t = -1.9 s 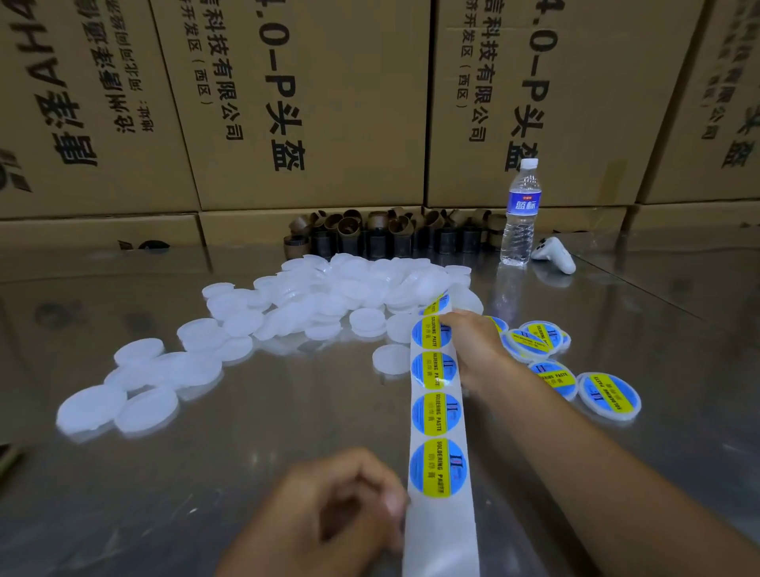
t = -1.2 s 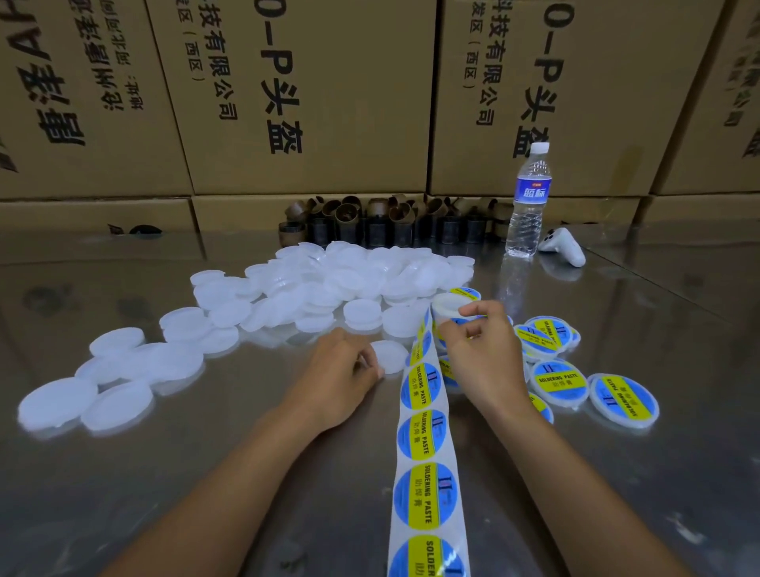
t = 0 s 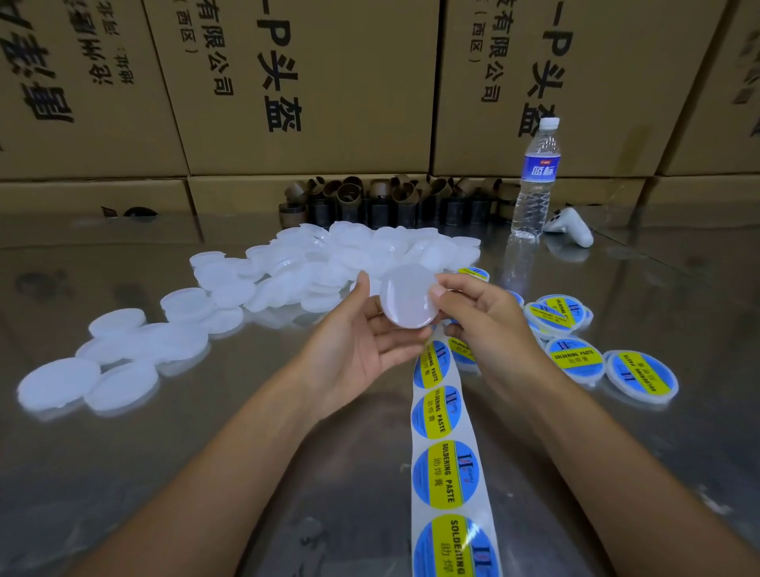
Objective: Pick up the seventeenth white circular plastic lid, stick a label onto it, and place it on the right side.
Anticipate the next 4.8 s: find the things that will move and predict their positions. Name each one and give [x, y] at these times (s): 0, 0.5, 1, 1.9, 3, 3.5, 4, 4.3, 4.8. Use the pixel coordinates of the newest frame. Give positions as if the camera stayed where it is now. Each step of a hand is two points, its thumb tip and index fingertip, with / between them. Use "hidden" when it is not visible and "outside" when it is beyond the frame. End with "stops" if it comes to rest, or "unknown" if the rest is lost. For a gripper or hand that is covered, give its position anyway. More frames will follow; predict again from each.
white circular plastic lid: [410, 296] [404, 349] [371, 325] [387, 360] [366, 350] [356, 325] [353, 330] [379, 334] [398, 352]
roll of labels with trailing backing strip: [439, 399] [439, 399] [441, 398] [436, 399] [414, 399] [409, 392] [416, 409] stops
round blue and yellow label: hidden hidden hidden [437, 372] [408, 336] [466, 299] [422, 299] [424, 298] [441, 256]
round blue and yellow label: hidden hidden hidden [436, 327] [402, 299] [395, 296] [421, 360] [421, 360] hidden
left hand: [370, 272]/[417, 296] [396, 287]/[451, 309] [356, 283]/[388, 289] [433, 337]/[444, 346] [389, 305]/[407, 308] [383, 301]/[387, 311] [377, 296]/[377, 309] [383, 285]/[409, 306] [381, 298]/[423, 329]
right hand: [427, 285]/[422, 281] [394, 319]/[392, 313] [425, 347]/[457, 338] [475, 268]/[492, 267] [394, 335]/[392, 311] [481, 242]/[470, 295] [397, 305]/[415, 243] [415, 290]/[419, 249] [435, 282]/[435, 249]

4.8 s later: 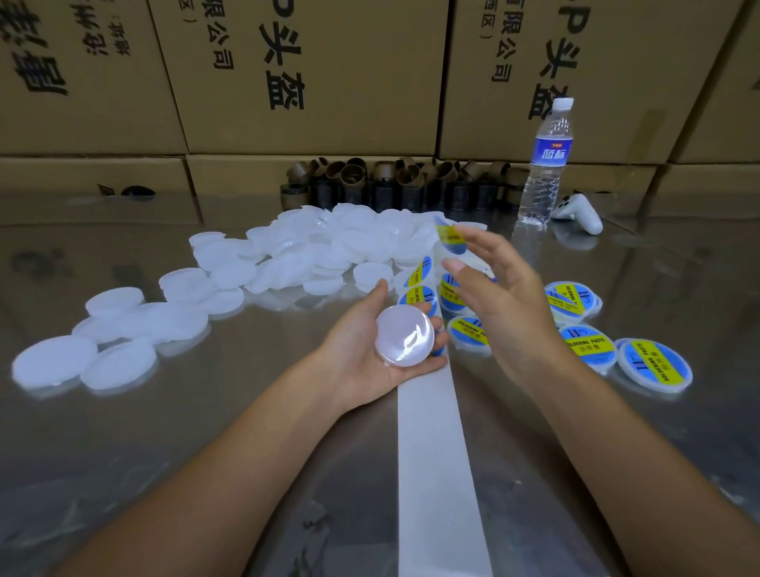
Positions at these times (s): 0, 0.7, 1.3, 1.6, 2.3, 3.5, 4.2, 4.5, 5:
white circular plastic lid: [404, 335] [401, 333] [402, 333] [403, 334] [404, 335] [419, 324] [433, 333] [427, 332] [418, 327]
round blue and yellow label: [451, 237] [411, 286] [403, 330] [405, 332] [405, 334] [419, 323] [433, 333] [427, 332] [418, 327]
left hand: [386, 280]/[430, 313] [377, 271]/[436, 296] [374, 275]/[440, 304] [374, 274]/[442, 304] [376, 276]/[444, 307] [426, 340]/[447, 305] [426, 335]/[439, 304] [422, 305]/[436, 302] [413, 301]/[429, 311]
right hand: [444, 264]/[445, 229] [422, 291]/[403, 261] [398, 322]/[381, 316] [397, 323]/[381, 318] [400, 327]/[380, 319] [419, 306]/[400, 294] [413, 303]/[441, 304] [426, 289]/[435, 314] [425, 299]/[425, 312]

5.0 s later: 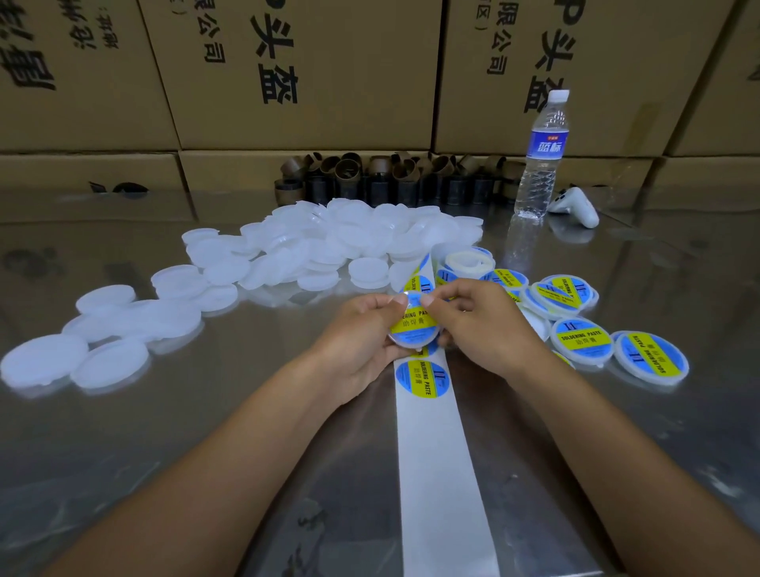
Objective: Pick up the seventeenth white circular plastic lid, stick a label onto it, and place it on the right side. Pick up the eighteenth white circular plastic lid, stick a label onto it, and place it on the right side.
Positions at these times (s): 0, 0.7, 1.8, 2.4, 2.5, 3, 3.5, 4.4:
white circular plastic lid: [413, 321] [418, 299] [526, 286] [517, 294] [516, 295] [507, 302] hidden hidden
roll of labels with trailing backing strip: [426, 393] [426, 393] [424, 387] [415, 375] [415, 376] [420, 374] [454, 358] [445, 369]
round blue and yellow label: [413, 321] [418, 298] [526, 285] [517, 293] [516, 294] [507, 301] hidden hidden
round blue and yellow label: [423, 378] [423, 378] [423, 381] [415, 372] [414, 373] [419, 370] [454, 355] [446, 343]
left hand: [408, 296]/[425, 306] [425, 313]/[420, 287] [425, 353]/[441, 317] [425, 338]/[400, 282] [424, 336]/[400, 281] [398, 312]/[384, 282] [403, 283]/[401, 250] [418, 311]/[418, 232]
right hand: [420, 294]/[421, 307] [423, 290]/[429, 280] [556, 266]/[553, 257] [470, 288]/[466, 265] [447, 308]/[447, 279] [426, 319]/[432, 296] [465, 297]/[457, 280] [469, 292]/[438, 276]

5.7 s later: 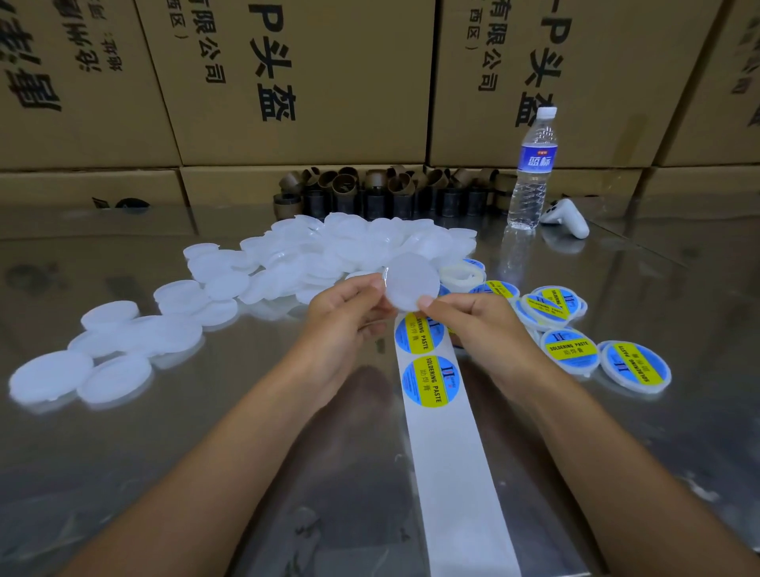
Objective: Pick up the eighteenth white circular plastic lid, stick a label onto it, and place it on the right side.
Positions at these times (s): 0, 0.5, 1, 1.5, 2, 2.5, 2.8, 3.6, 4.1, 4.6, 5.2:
white circular plastic lid: [411, 282] [375, 287] [363, 310] [377, 337] [374, 330] [370, 329] [363, 321] [354, 321] [389, 335] [392, 336] [394, 339]
roll of labels with trailing backing strip: [435, 393] [424, 391] [427, 383] [425, 384] [423, 383] [413, 389] [409, 385] [414, 405] stops
round blue and yellow label: [431, 381] [419, 375] [422, 339] [424, 328] [420, 318] [415, 330] [444, 304] [409, 317] [433, 290] [417, 264] [411, 318]
left hand: [382, 285]/[400, 280] [376, 268]/[394, 253] [366, 283]/[385, 280] [406, 309]/[409, 314] [404, 299]/[410, 304] [402, 298]/[406, 304] [389, 292]/[393, 296] [379, 297]/[381, 295] [383, 281]/[411, 311] [378, 281]/[424, 307] [371, 277]/[433, 306]
right hand: [416, 300]/[406, 317] [411, 320]/[399, 302] [428, 311]/[426, 275] [429, 298]/[431, 284] [413, 302]/[410, 290] [413, 318]/[418, 317] [449, 261]/[451, 322] [405, 323]/[429, 239] [439, 312]/[417, 250] [427, 298]/[427, 258] [417, 300]/[394, 298]

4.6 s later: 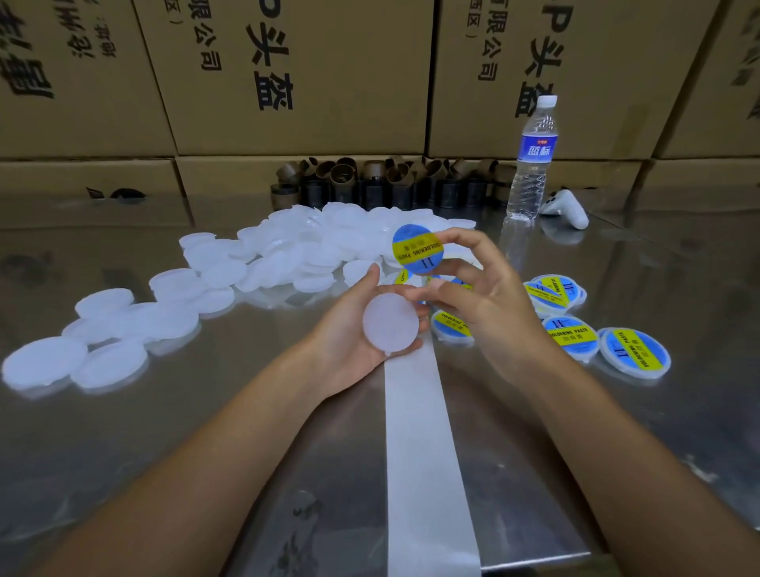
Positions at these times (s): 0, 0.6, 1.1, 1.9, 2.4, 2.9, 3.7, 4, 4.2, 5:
white circular plastic lid: [391, 322] [393, 325] [395, 328] [396, 327] [396, 328] [396, 325] [402, 316] [407, 300] [410, 301] [414, 293]
round blue and yellow label: [417, 247] [410, 303] [397, 327] [397, 327] [397, 328] [397, 325] [402, 316] [407, 300] [410, 301] [414, 293]
left hand: [377, 267]/[423, 293] [369, 263]/[432, 291] [366, 262]/[440, 295] [366, 261]/[435, 300] [369, 262]/[439, 300] [365, 256]/[440, 286] [400, 279]/[429, 282] [416, 296]/[428, 295] [427, 314]/[432, 302] [408, 294]/[421, 300]
right hand: [427, 283]/[426, 241] [416, 284]/[393, 281] [405, 311]/[372, 316] [397, 320]/[370, 318] [397, 321]/[369, 316] [397, 317]/[379, 255] [407, 292]/[415, 312] [416, 277]/[419, 297] [417, 282]/[419, 299] [428, 283]/[412, 273]

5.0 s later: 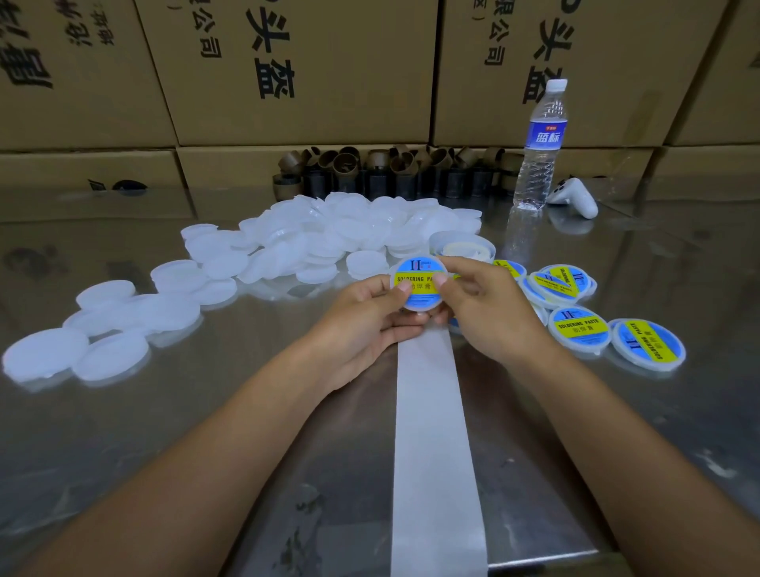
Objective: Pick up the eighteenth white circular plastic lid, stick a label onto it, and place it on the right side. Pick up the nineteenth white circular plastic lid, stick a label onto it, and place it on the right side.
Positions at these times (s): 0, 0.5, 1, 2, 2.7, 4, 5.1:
white circular plastic lid: [419, 283] [490, 253] [496, 260] [510, 276] [510, 276] [510, 276] hidden
white circular plastic lid: [214, 290] [214, 290] [214, 290] [209, 295] [361, 276] [363, 291] [370, 309]
roll of labels with trailing backing strip: [426, 381] [434, 380] [410, 371] [416, 369] [424, 375] [426, 377] [420, 367]
round blue and yellow label: [419, 283] [490, 253] hidden hidden hidden hidden hidden
left hand: [412, 284]/[426, 291] [430, 294]/[441, 297] [403, 280]/[418, 284] [261, 303]/[244, 291] [346, 257]/[361, 252] [371, 264]/[387, 259] [400, 288]/[403, 291]
right hand: [434, 273]/[417, 263] [507, 247]/[507, 244] [501, 259]/[500, 237] [417, 322]/[407, 304] [413, 311]/[399, 298] [415, 320]/[435, 251] [416, 294]/[417, 265]

